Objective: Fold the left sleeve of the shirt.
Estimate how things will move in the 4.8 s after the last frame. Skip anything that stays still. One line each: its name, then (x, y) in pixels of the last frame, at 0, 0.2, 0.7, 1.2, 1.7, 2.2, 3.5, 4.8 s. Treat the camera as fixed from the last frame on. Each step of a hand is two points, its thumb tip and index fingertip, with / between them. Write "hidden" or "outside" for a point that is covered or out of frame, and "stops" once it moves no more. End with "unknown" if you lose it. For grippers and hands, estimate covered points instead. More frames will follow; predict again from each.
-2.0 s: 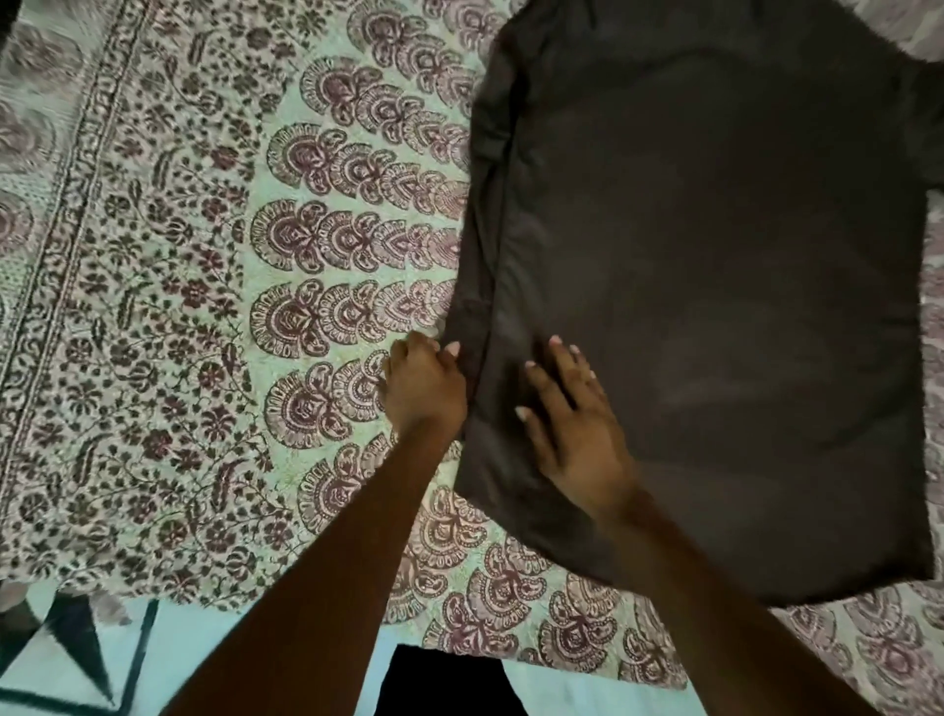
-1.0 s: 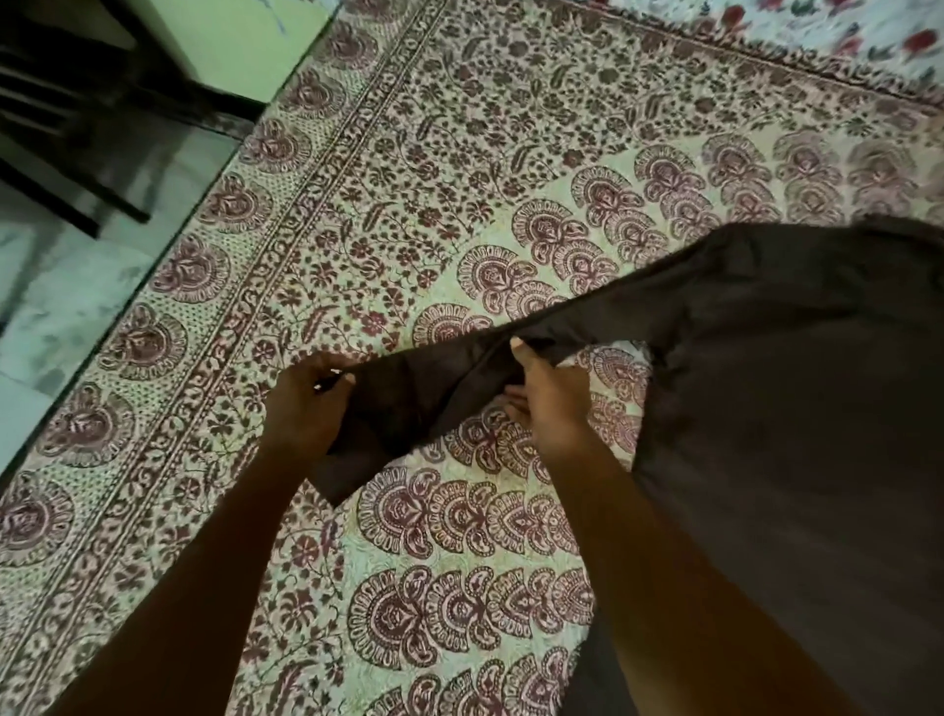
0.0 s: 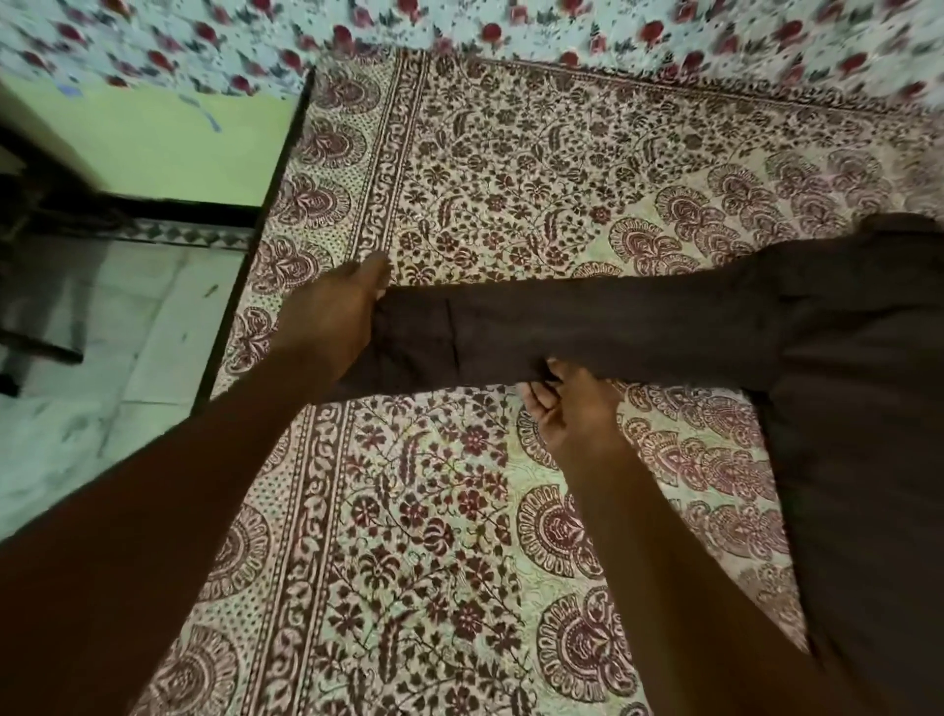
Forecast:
dark brown long-sleeved shirt: (892, 487) (880, 481) (882, 477) (931, 480) stops
left hand: (370, 293)/(379, 275) (371, 314)/(384, 297) (429, 371)/(409, 315) (556, 393)/(551, 346) (839, 392)/(853, 348) (883, 346)/(876, 306) outside/(842, 668) outside
right hand: (541, 364)/(546, 359) (514, 372)/(518, 373) (511, 334)/(555, 302) (692, 371)/(695, 342) (858, 418)/(843, 390) (888, 417)/(897, 383) (893, 664)/(872, 593) outside

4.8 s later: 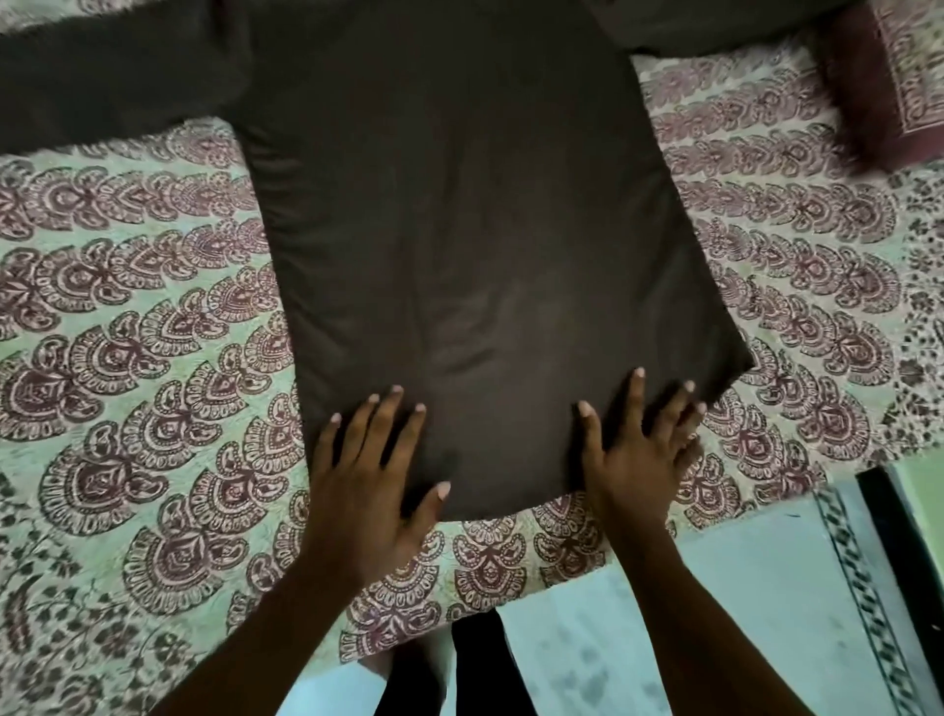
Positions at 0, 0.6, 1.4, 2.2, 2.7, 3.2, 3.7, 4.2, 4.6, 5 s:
left hand: (436, 482)/(413, 410) (480, 442)/(471, 379) (349, 388)/(342, 327) (238, 143)/(213, 93) (19, 119)/outside outside outside outside outside outside
right hand: (589, 408)/(642, 373) (664, 373)/(712, 345) (404, 464)/(392, 406) (287, 159)/(308, 106) (150, 55)/(228, 23) (74, 27)/(177, 5) outside outside outside outside

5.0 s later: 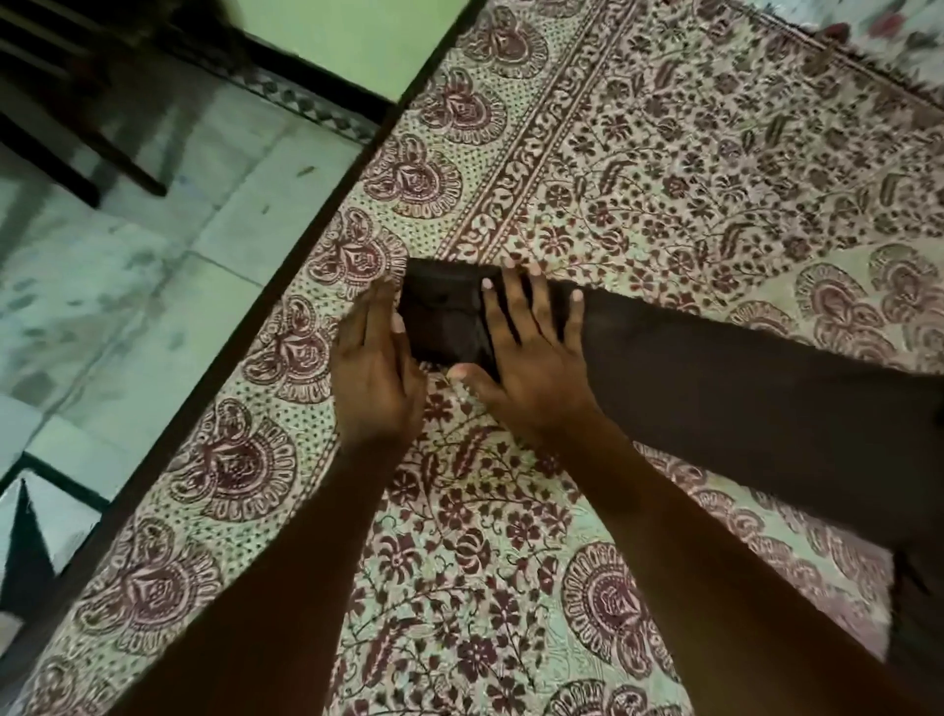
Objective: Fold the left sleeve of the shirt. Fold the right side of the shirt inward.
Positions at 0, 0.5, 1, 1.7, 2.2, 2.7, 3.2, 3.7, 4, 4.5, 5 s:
dark brown long-sleeved shirt: (900, 502) (887, 497) (938, 529) outside outside outside outside outside outside outside outside
left hand: (394, 325)/(384, 282) (404, 311)/(396, 284) (448, 277)/(457, 272) (789, 451)/(746, 376) (909, 533)/(886, 459) outside outside outside outside outside outside
right hand: (454, 361)/(494, 286) (446, 356)/(486, 286) (536, 290)/(538, 273) outside outside outside outside outside outside outside outside

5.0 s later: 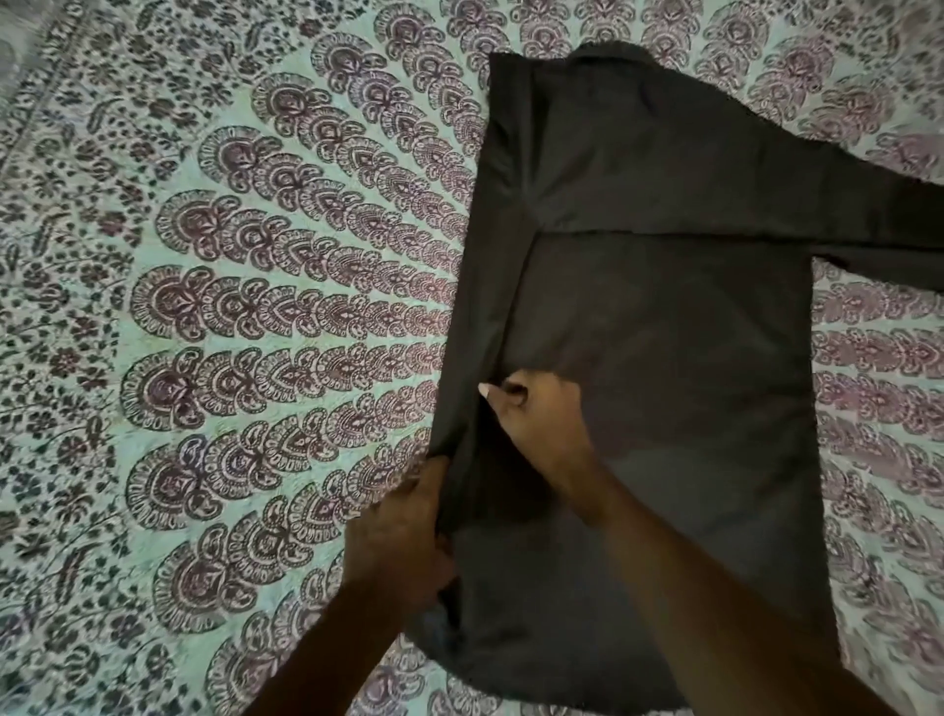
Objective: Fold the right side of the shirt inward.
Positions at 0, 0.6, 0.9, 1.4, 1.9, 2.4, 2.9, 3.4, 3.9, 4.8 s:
dark brown long-sleeved shirt: (634, 340) (632, 364) (639, 365) (633, 360) (626, 332) stops
left hand: (444, 537)/(443, 443) (437, 658)/(455, 594) (417, 651)/(435, 614) (444, 657)/(438, 640) (452, 620)/(457, 577) (465, 542)/(474, 499) (499, 391)/(477, 328) (499, 395)/(478, 322) (497, 396)/(476, 321) (498, 400)/(473, 332)
right hand: (481, 386)/(510, 411) (462, 560)/(501, 546) (478, 599)/(505, 578) (488, 609)/(527, 589) (493, 513)/(490, 465) (487, 428)/(469, 374) (497, 341)/(472, 287) (492, 198)/(482, 154) (485, 203)/(492, 150) (472, 297)/(479, 240)

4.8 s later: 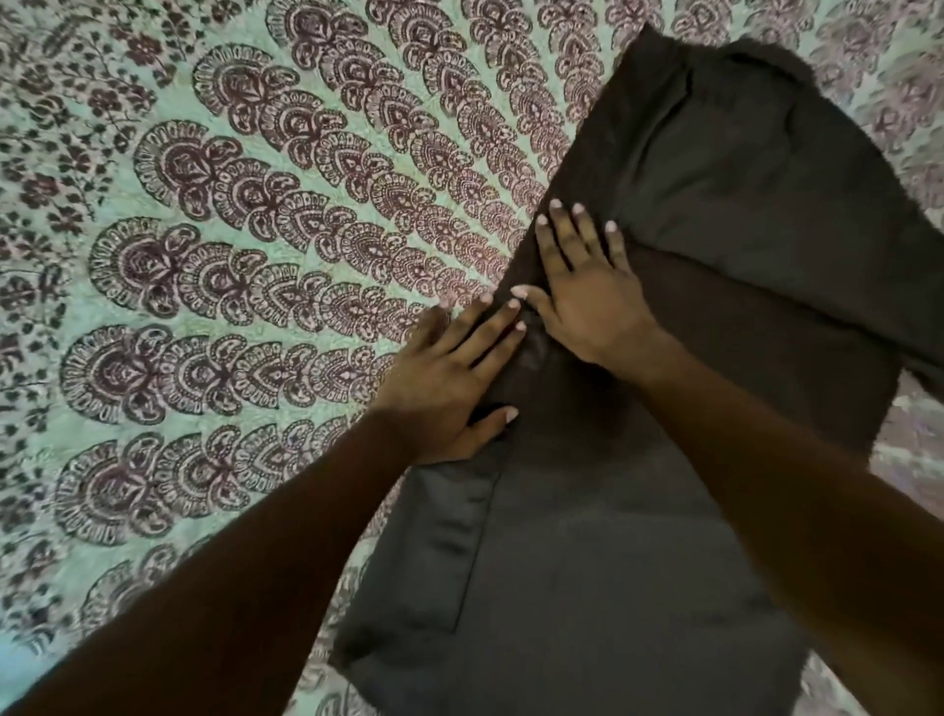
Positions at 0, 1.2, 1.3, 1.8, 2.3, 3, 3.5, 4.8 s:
dark brown long-sleeved shirt: (671, 369) (671, 369) (671, 369) (671, 369) (671, 369) (611, 351) (714, 410) (670, 393)
left hand: (510, 405)/(508, 321) outside/(377, 665) outside/(372, 655) (419, 623)/(433, 539) (764, 393)/(779, 321) (817, 368)/(823, 283) (835, 238)/(823, 264) (455, 548)/(485, 435)
right hand: (522, 281)/(550, 220) (461, 557)/(475, 491) (440, 534)/(456, 458) (517, 642)/(511, 585) (909, 399)/(896, 382) outside outside (486, 672)/(486, 641)

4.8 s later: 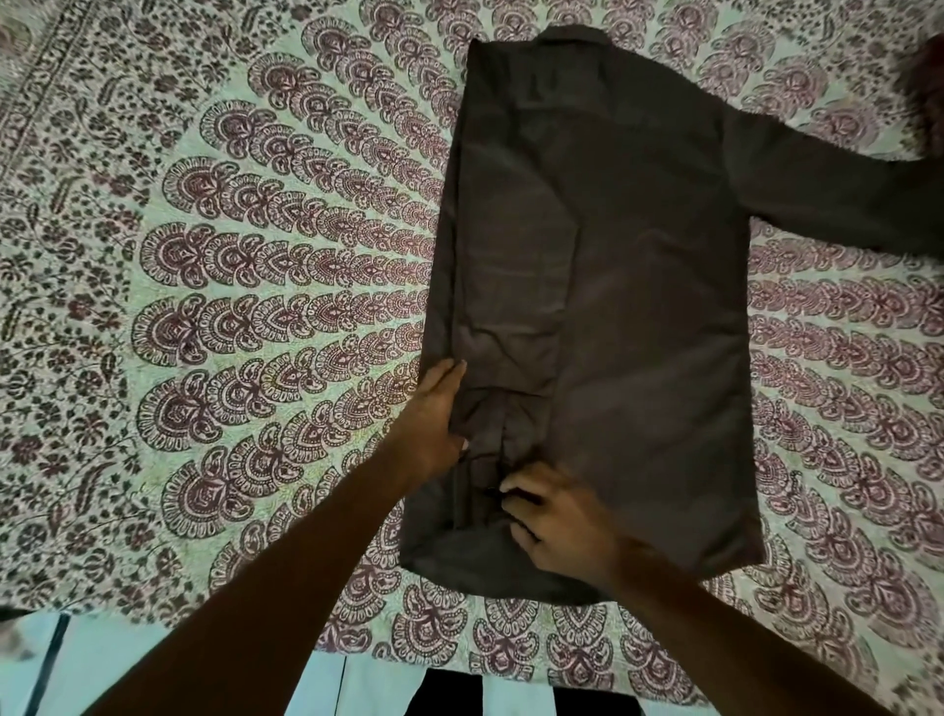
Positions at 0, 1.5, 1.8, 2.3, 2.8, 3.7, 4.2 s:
left hand: (462, 449)/(456, 364) (498, 306)/(481, 244) (498, 302)/(484, 236) (495, 302)/(483, 235) (494, 303)/(483, 234) (495, 434)/(478, 370) (510, 487)/(474, 384)
right hand: (515, 526)/(509, 509) (499, 242)/(481, 218) (497, 152)/(503, 116) (476, 94)/(496, 59) (477, 103)/(489, 62) (530, 297)/(495, 263) (515, 469)/(513, 406)

